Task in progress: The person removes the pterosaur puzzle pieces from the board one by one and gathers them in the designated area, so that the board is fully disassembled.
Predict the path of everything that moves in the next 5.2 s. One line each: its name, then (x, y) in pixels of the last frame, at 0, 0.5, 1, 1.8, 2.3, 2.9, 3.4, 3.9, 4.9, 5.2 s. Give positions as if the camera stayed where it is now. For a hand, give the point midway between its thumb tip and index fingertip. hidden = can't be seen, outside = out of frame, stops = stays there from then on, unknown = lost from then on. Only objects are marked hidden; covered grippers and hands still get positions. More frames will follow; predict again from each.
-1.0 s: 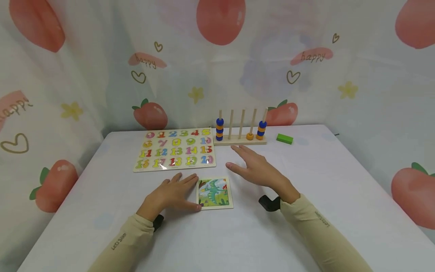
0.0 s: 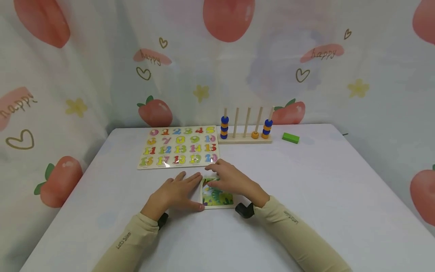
green and brown corner puzzle piece: (207, 182) (207, 182) (206, 181) (206, 180) (206, 179) (217, 174) (234, 171) (252, 165) (282, 158) (284, 158)
right hand: (214, 177) (213, 182) (212, 184) (212, 182) (215, 178) (226, 171) (243, 165) (261, 158) (291, 153) (293, 153)

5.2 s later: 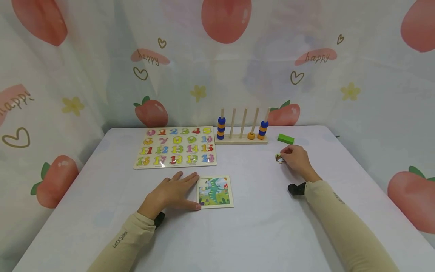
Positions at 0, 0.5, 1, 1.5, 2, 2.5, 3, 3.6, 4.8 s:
right hand: (289, 154) (289, 153) (283, 150) (264, 150) (246, 157) (234, 163) (225, 172) (221, 181) (221, 186)

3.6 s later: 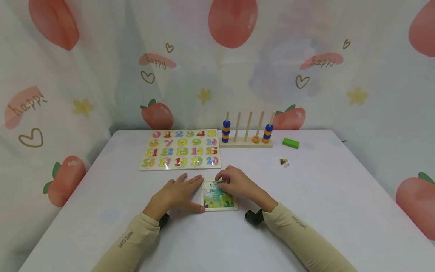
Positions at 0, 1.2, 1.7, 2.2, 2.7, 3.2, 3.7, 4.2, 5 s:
teal and white edge puzzle piece: (217, 184) (217, 184) (217, 184) (217, 185) (216, 185) (217, 184) (217, 183) (220, 177) (236, 163)
right hand: (225, 184) (225, 188) (222, 190) (221, 190) (223, 187) (224, 185) (224, 182) (231, 175) (248, 159)

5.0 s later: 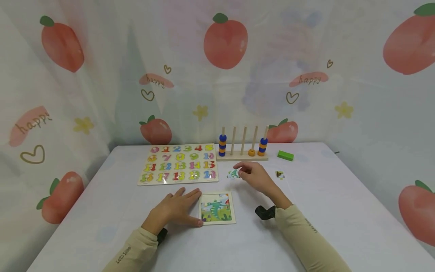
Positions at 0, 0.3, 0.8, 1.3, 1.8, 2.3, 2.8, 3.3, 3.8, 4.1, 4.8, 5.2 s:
teal and white edge puzzle piece: (233, 175) (240, 171) (255, 167) (269, 165) (280, 166) (289, 170) (290, 172) stops
right hand: (244, 170) (251, 167) (266, 163) (280, 161) (292, 162) (302, 168) (304, 172) (306, 171) (291, 163) (281, 162) (254, 173) (242, 182)

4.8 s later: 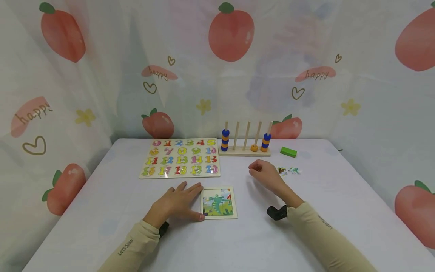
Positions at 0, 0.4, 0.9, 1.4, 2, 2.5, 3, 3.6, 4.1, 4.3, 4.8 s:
pale blue and red corner puzzle piece: (226, 193) (226, 193) (226, 193) (227, 193) (228, 192) (225, 192) (225, 190) (232, 187) (243, 181) (249, 179) (262, 173)
right hand: (257, 170) (244, 178) (232, 192) (230, 196) (230, 196) (232, 189) (233, 186) (242, 181) (253, 177) (259, 174) (271, 168)

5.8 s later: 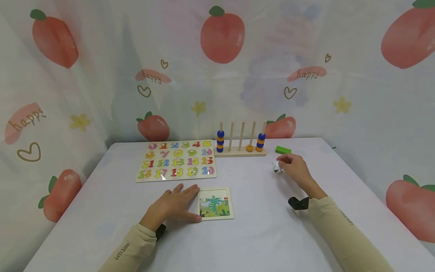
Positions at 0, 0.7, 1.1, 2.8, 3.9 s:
pale blue and red corner puzzle piece: (276, 165) (289, 164) (296, 165) (300, 168) hidden
right hand: (285, 161) (299, 160) (307, 160) (312, 164) (289, 156)

